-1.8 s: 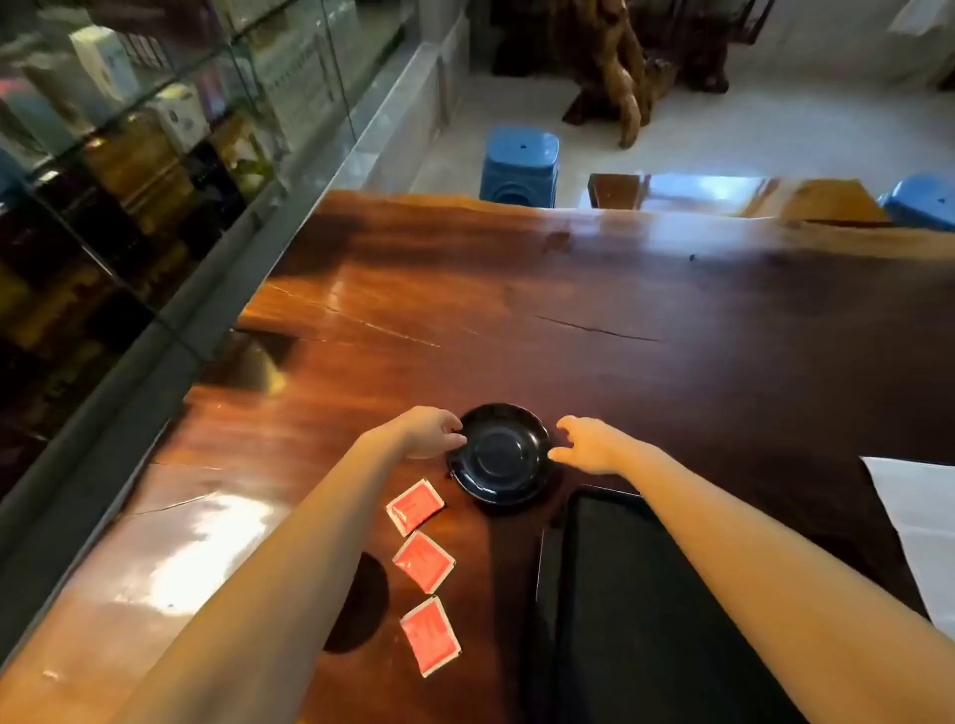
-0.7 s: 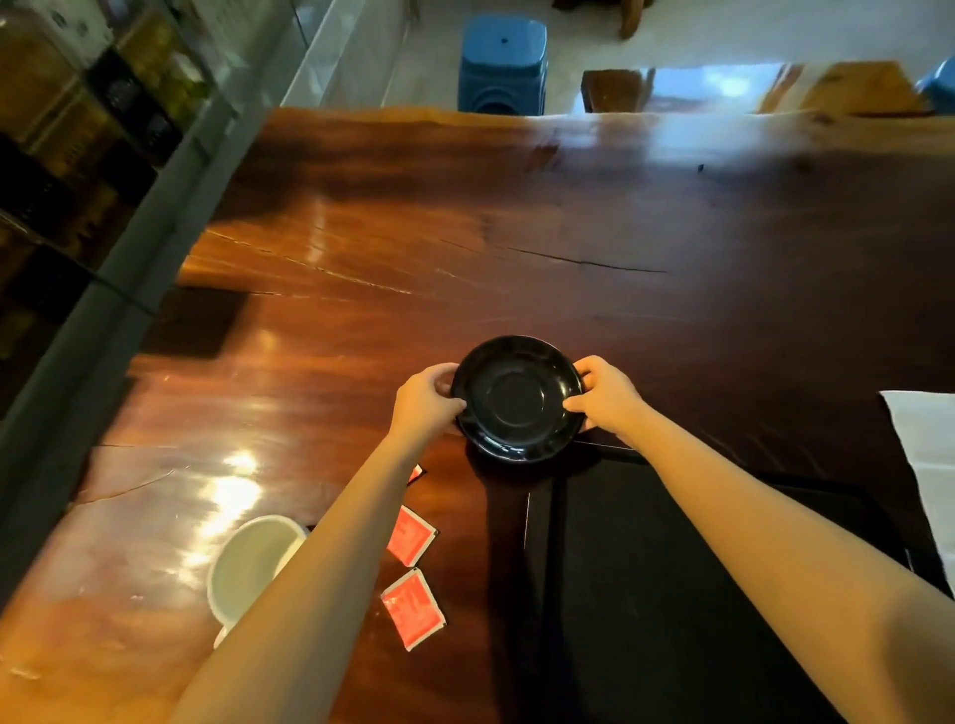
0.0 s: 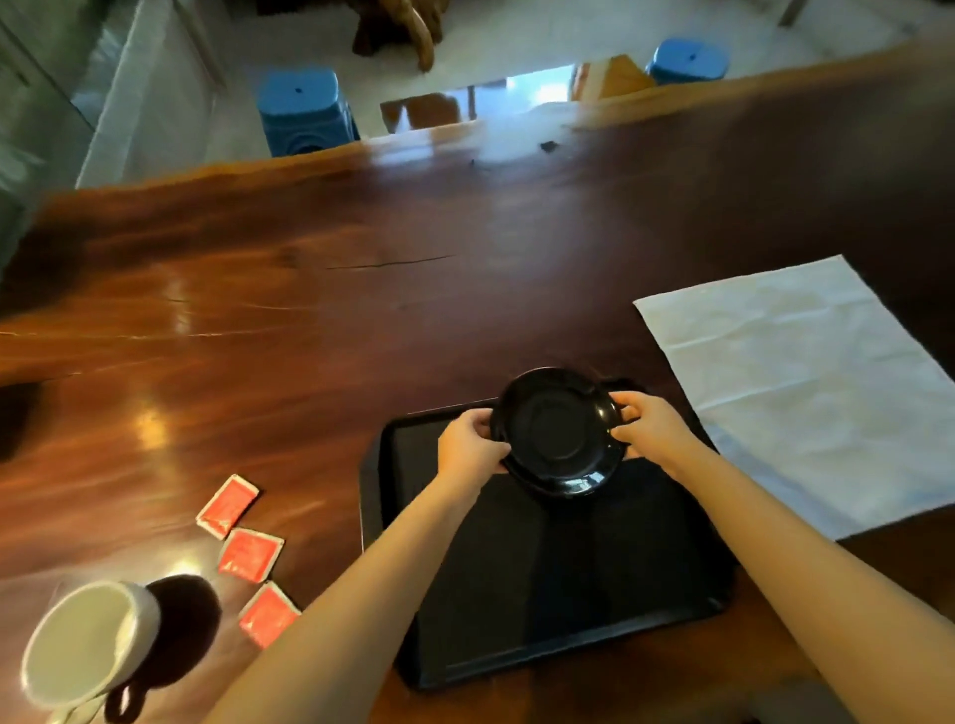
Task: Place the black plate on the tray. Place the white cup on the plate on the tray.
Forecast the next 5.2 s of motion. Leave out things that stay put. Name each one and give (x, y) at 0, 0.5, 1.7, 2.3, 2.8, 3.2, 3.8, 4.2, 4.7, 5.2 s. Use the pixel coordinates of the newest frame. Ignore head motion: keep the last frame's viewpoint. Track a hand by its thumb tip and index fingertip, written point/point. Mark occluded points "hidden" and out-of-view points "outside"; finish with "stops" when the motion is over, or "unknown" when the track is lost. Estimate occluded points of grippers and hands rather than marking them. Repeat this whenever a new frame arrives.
black plate: (558, 431) (590, 450) stops
white cup: (91, 643) (91, 643) (91, 643) (91, 643) (94, 635) (101, 600) (344, 471) (587, 417) (603, 432) (603, 437)
left hand: (505, 448)/(497, 413) (541, 469)/(535, 435) (303, 536)/(292, 515) outside/(14, 714) (100, 684)/(47, 641) (101, 651)/(59, 596) (324, 525)/(314, 447) (541, 447)/(532, 413) (541, 446)/(552, 438) (552, 454)/(554, 432)
right hand: (616, 436)/(601, 399) (650, 444)/(638, 410) (397, 466)/(394, 432) (191, 606)/(172, 548) (138, 662)/(114, 592) (138, 636)/(108, 562) (369, 535)/(364, 417) (596, 480)/(607, 380) (607, 480)/(622, 407) (611, 484)/(629, 409)

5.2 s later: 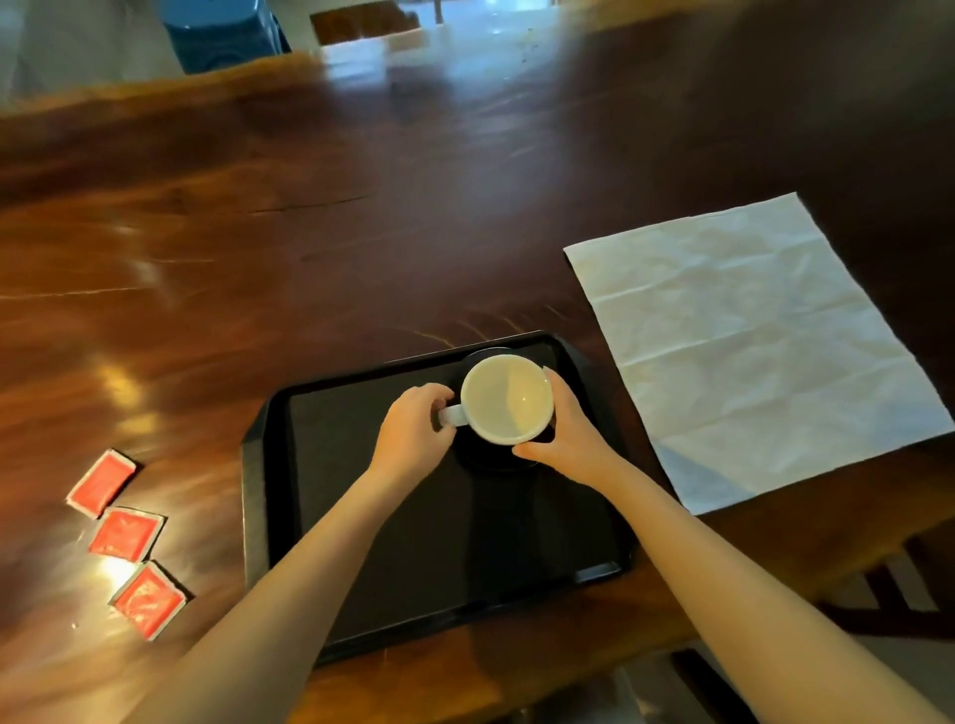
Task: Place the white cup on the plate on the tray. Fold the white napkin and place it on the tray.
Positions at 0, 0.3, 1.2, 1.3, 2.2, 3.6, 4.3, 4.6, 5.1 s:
white napkin: (746, 346) (746, 346) (746, 346) (746, 346) (746, 346) (692, 310) (668, 305) (670, 304) (679, 297)
left hand: (448, 420)/(453, 395) (497, 372)/(492, 337) (732, 377)/(712, 340) (736, 334)/(720, 301) (744, 498)/(727, 446) (616, 252)/(606, 246) (571, 241)/(562, 227) (571, 237)/(566, 238) (570, 219)/(576, 236)
right hand: (511, 449)/(537, 367) (602, 404)/(610, 351) (853, 359)/(864, 322) (771, 343)/(767, 305) (898, 459)/(860, 423) (828, 217)/(820, 224) (789, 220)/(781, 213) (790, 221)/(792, 223) (800, 211)/(797, 215)

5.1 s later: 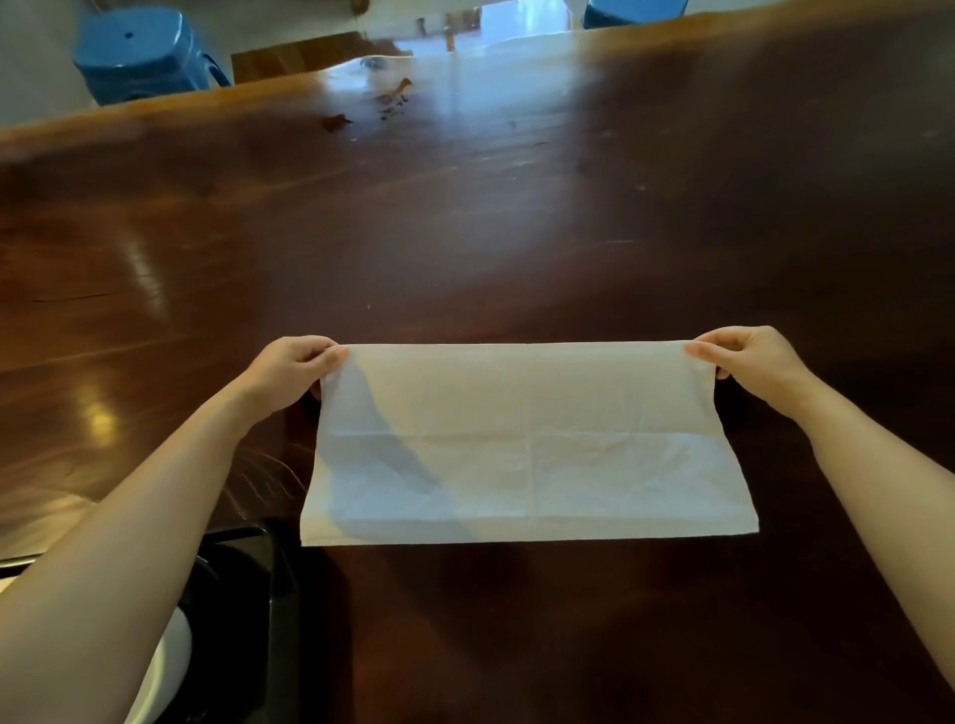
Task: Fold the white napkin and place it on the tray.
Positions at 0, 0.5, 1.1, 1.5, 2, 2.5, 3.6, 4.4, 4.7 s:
white napkin: (528, 440) (530, 426) (534, 471) (538, 483) (536, 489) (536, 489) (562, 518) (568, 581) (539, 525)
left hand: (342, 345)/(353, 367) (327, 350)/(333, 344) (325, 531)/(332, 517) (324, 566)/(330, 560) (453, 481)/(423, 430) (425, 491)/(375, 436) (620, 626)/(623, 543) (631, 701)/(643, 688) (534, 570)/(524, 550)
right hand: (686, 343)/(683, 347) (713, 322)/(711, 320) (750, 497)/(741, 476) (743, 520)/(738, 500) (499, 467)/(505, 416) (662, 478)/(688, 425) (748, 679)/(715, 656) (723, 667)/(713, 658) (620, 535)/(611, 537)

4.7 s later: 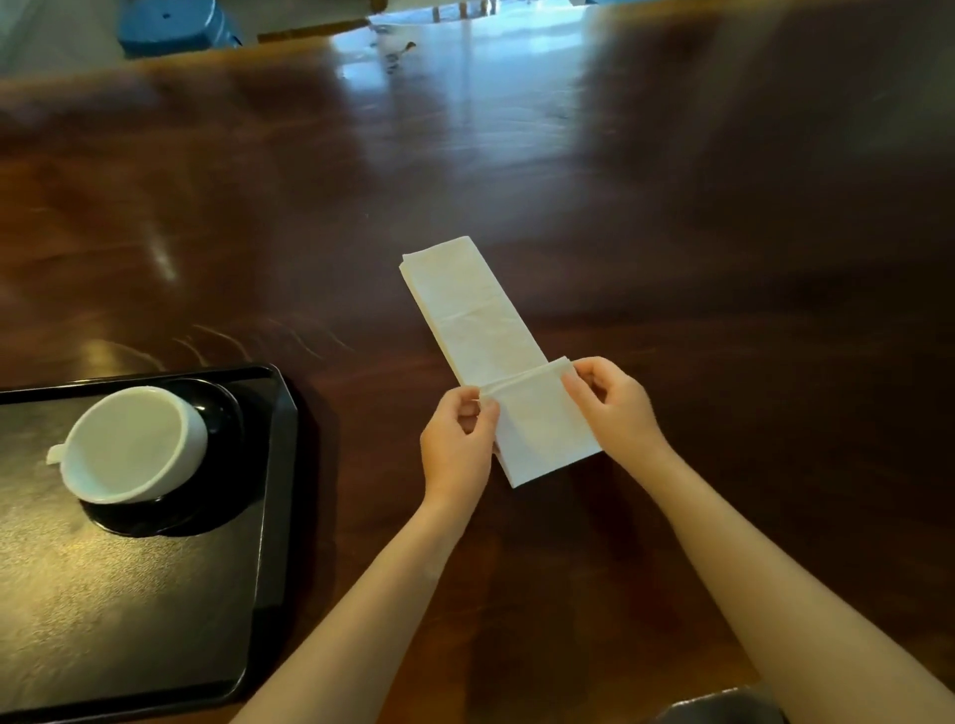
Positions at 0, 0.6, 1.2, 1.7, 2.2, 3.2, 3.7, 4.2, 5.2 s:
white napkin: (497, 361) (487, 351) (502, 368) (506, 378) (508, 374) (513, 407) (510, 426) (499, 421) (485, 403)
left hand: (490, 395)/(484, 384) (521, 425)/(499, 377) (481, 420)/(493, 383) (471, 273)/(457, 266) (472, 268)/(452, 248) (486, 384)/(492, 381) (503, 424)/(489, 382) (488, 408)/(503, 366) (412, 438)/(365, 412)
right hand: (563, 369)/(558, 379) (530, 417)/(527, 371) (539, 429)/(532, 392) (532, 281)/(542, 282) (521, 250)/(516, 250) (545, 380)/(536, 367) (515, 367)/(506, 325) (555, 383)/(559, 338) (543, 357)/(555, 360)

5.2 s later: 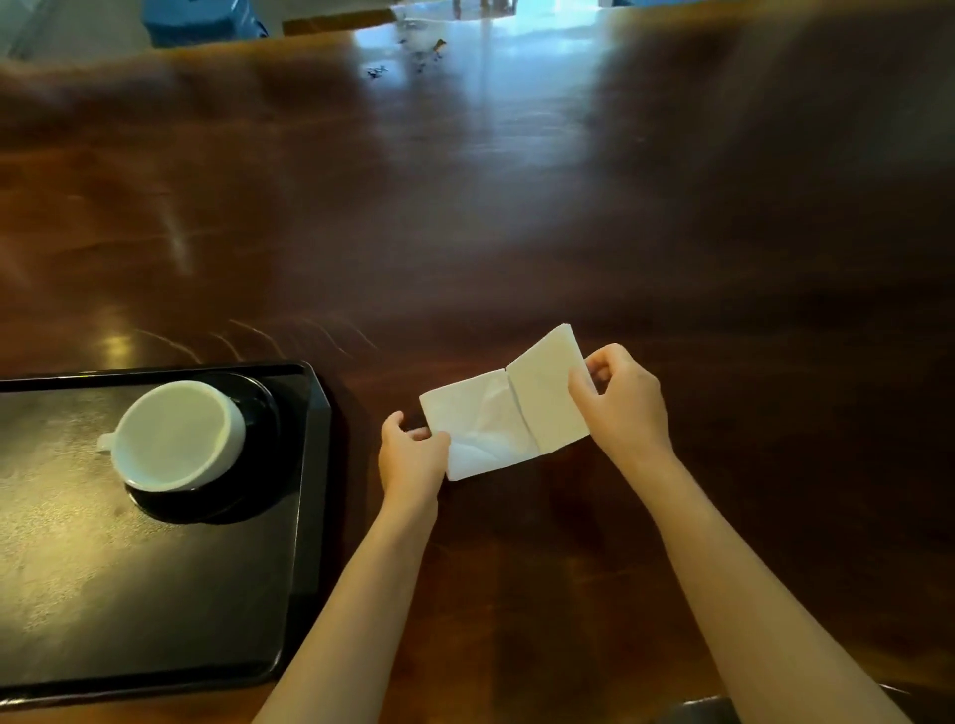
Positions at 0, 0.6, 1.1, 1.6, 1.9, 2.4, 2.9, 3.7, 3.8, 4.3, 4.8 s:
white napkin: (512, 409) (491, 419) (490, 426) (497, 412) (499, 404) (508, 402) (538, 390) (548, 360) (525, 338) (162, 297) outside
left hand: (438, 439)/(393, 411) (441, 415)/(457, 403) (453, 420)/(455, 411) (462, 393)/(459, 387) (458, 386)/(467, 379) (465, 338)/(476, 346) (502, 302)/(515, 338) (498, 282)/(519, 332) (445, 260)/(472, 311) outside/(15, 301) outside
right hand: (571, 367)/(583, 371) (454, 423)/(465, 423) (477, 444)/(459, 429) (523, 395)/(517, 404) (522, 399)/(521, 396) (539, 342)/(537, 347) (579, 300)/(564, 351) (528, 171)/(521, 247) (505, 135)/(483, 214) (171, 191)/(193, 239) outside

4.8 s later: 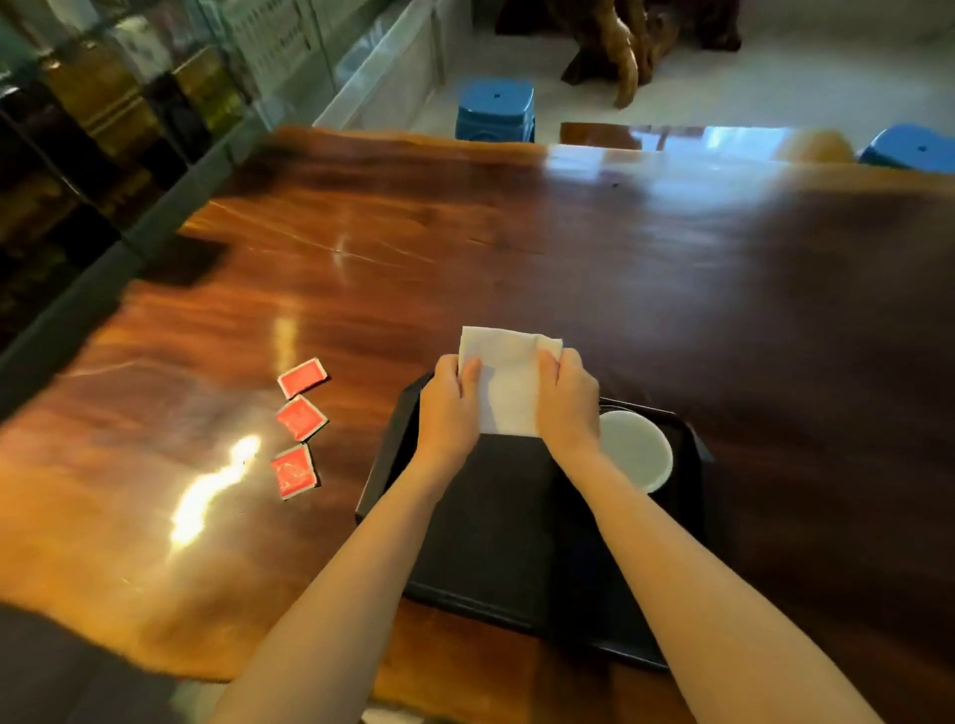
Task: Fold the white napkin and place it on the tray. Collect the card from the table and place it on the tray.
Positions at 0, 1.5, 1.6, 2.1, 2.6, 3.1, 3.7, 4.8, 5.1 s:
white napkin: (509, 382) (491, 432) stops
red card packet: (294, 470) (294, 470) (294, 470) (294, 470) (290, 470) (270, 457) (190, 463) (194, 462) (200, 460)
red card packet: (301, 418) (301, 418) (301, 418) (301, 418) (301, 418) (301, 418) (300, 415) (208, 465) (213, 464)
red card packet: (301, 378) (301, 378) (301, 378) (301, 378) (301, 378) (301, 378) (301, 378) (299, 381) (299, 405)
left hand: (471, 355)/(473, 373) (451, 448)/(447, 413) (449, 449)/(444, 412) (283, 494)/(271, 476) (260, 480)/(257, 455) (235, 454)/(251, 452) (181, 450)/(202, 441) (191, 443)/(209, 436) (196, 440)/(210, 432)
right hand: (551, 344)/(545, 373) (497, 481)/(525, 430) (494, 476)/(511, 433) (355, 451)/(357, 430) (290, 477)/(312, 447) (271, 452)/(280, 447) (291, 414)/(311, 397) (310, 379)/(304, 353) (292, 404)/(310, 394)

